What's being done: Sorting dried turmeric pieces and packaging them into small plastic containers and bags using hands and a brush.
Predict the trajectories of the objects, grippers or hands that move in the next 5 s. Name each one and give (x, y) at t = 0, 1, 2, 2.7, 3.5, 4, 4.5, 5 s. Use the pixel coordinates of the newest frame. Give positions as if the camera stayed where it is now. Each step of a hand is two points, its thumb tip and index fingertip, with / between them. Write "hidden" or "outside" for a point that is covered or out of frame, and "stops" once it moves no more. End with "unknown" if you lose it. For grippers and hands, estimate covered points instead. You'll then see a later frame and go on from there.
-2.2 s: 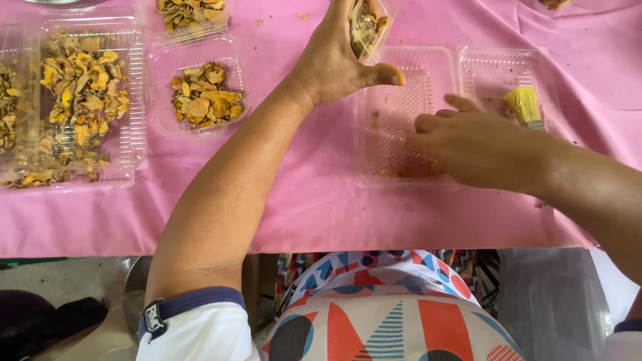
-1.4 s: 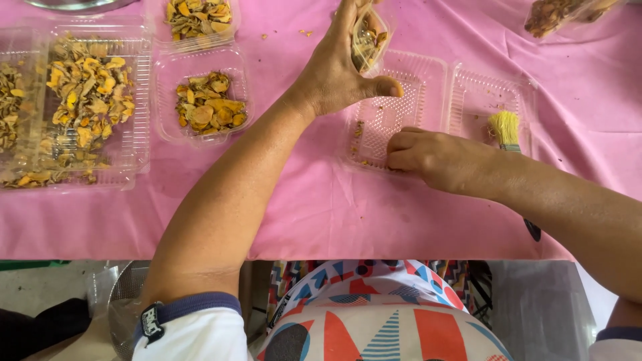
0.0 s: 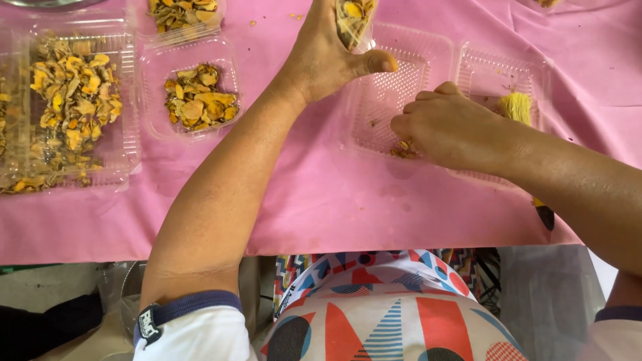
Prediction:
small clear zip bag of turmeric: (354, 20) (356, 16) (354, 22) (355, 19) (354, 9) (359, 4) (370, 19) (370, 22)
pinch of dried turmeric bits: (403, 149) (391, 158) hidden hidden hidden hidden hidden hidden
left hand: (393, 61)/outside (397, 69)/outside (395, 71)/outside (410, 52)/(354, 20) (399, 55)/outside (419, 45)/outside outside outside
right hand: (423, 139)/(425, 147) (407, 155)/(397, 169) outside/(371, 0) (454, 1)/(487, 50) outside/(427, 1) (375, 29)/(367, 19) (398, 20)/outside (402, 15)/outside

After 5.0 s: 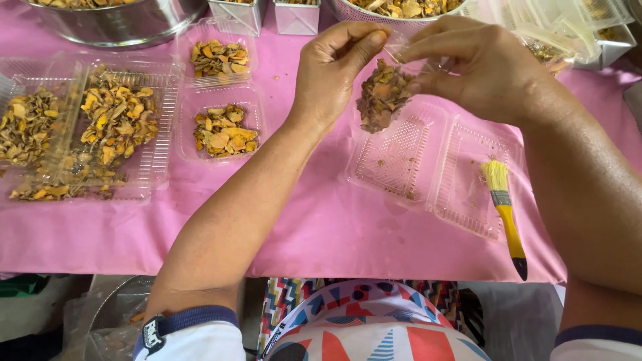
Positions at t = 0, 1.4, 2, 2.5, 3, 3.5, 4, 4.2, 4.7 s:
small clear zip bag of turmeric: (385, 88) (443, 116) (436, 117) (433, 117) (427, 112) (427, 109) stops
left hand: (383, 38)/(388, 30) (431, 89)/(429, 89) (435, 101)/(431, 102) (437, 106)/(434, 107) (429, 97)/(425, 98) (426, 89)/(419, 93) (417, 85)/(411, 88) (418, 83)/(407, 88) (413, 80)/(405, 86)
right hand: (409, 86)/(401, 56) (459, 94)/(462, 88) (442, 105)/(451, 105) (442, 104)/(446, 105) (441, 99)/(446, 94) (446, 89)/(451, 86) (452, 86)/(460, 84) (453, 82)/(464, 86) (453, 86)/(467, 84)

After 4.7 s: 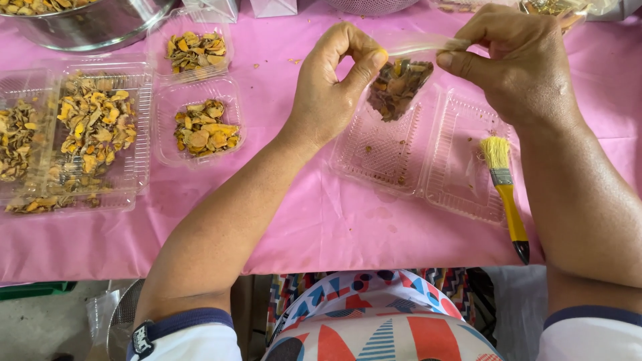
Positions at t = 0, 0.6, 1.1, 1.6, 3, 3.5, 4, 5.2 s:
small clear zip bag of turmeric: (400, 82) (399, 86) (404, 105) (409, 102) (443, 58) hidden hidden (509, 14)
empty clear clamshell container: (428, 145) (428, 145) (428, 145) (428, 145) (428, 145) (428, 145) (428, 145) (431, 125)
left hand: (381, 55)/(374, 62) (393, 67)/(383, 68) (402, 75)/(391, 83) (408, 79)/(396, 80) (378, 50)/(393, 36) (375, 73)/(385, 41) (419, 198)/(428, 178) (446, 277)/(462, 280)
right hand: (434, 56)/(449, 52) (430, 63)/(436, 51) (431, 58)/(434, 70) (426, 63)/(432, 67) (473, 36)/(483, 28) unknown

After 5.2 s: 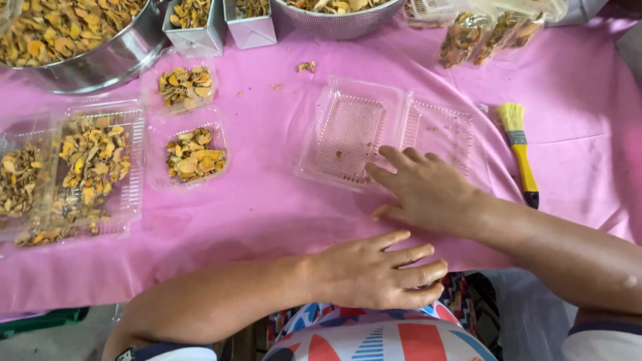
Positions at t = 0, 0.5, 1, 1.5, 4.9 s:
empty clear clamshell container: (391, 140) (347, 151) (373, 142) outside hidden
large clear clamshell container of turmeric pieces: (52, 168) (52, 168) (52, 168) (52, 168) (68, 165)
left hand: (422, 281)/(437, 284) (399, 290)/(429, 246) (400, 289)/(426, 239) (401, 288)/(426, 224) (83, 191)/(90, 179)
right hand: (377, 209)/(371, 161) (403, 182)/(373, 169) (415, 163)/(406, 157) outside unknown

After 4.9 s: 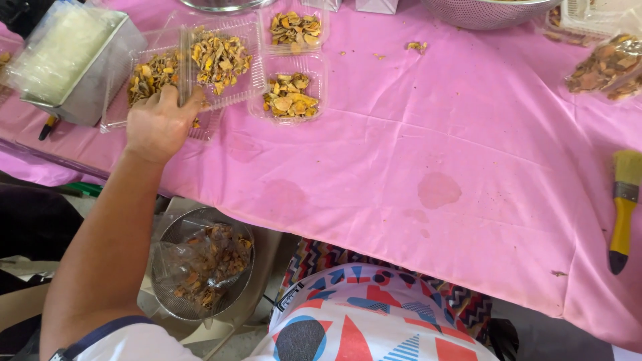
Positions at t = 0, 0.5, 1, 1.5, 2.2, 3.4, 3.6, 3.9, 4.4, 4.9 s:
yellow-handled paintbrush: (624, 209) (624, 209) (624, 209) (624, 209) (604, 208) outside (533, 134) (594, 140) (561, 133) (568, 135)
large clear clamshell container of turmeric pieces: (186, 72) (224, 72) (416, 140) (454, 158) stops
left hand: (190, 98)/(198, 90) (219, 101)/(233, 92) (406, 170)/(411, 164) (409, 213)/(470, 199) (435, 224)/(456, 218) (438, 210)/(457, 211) (441, 215)/(452, 212) (439, 213)/(457, 212) stops

